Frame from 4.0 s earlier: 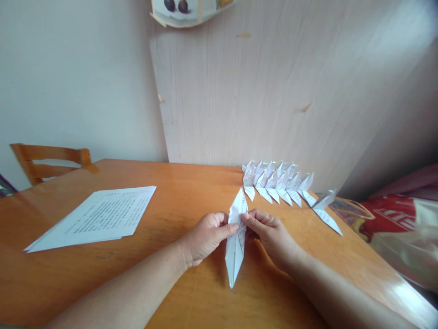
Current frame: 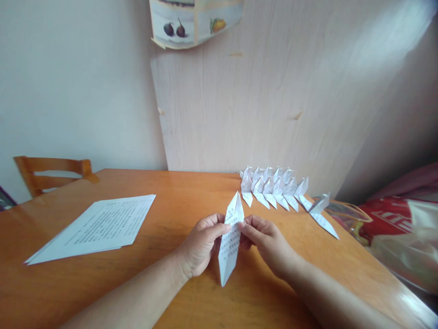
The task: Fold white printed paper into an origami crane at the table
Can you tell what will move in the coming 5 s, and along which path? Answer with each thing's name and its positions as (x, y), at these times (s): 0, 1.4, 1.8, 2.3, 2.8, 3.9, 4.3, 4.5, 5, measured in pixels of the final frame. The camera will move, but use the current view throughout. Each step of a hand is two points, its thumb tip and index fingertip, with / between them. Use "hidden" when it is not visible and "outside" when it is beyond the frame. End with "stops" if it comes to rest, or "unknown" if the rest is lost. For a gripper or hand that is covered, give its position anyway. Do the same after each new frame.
white printed paper folded into an unfinished crane: (231, 238) (233, 251) (237, 258) (237, 262) (237, 262) (236, 237) stops
left hand: (232, 226)/(234, 225) (236, 234)/(234, 225) (221, 243)/(231, 240) (224, 247)/(233, 251) (228, 254)/(231, 254) (230, 248)/(228, 252) (230, 244)/(226, 249) stops
right hand: (240, 223)/(242, 235) (237, 231)/(242, 226) (239, 238)/(242, 233) (249, 249)/(239, 251) (250, 255)/(238, 255) (243, 247)/(246, 254) (242, 245)/(249, 251) stops

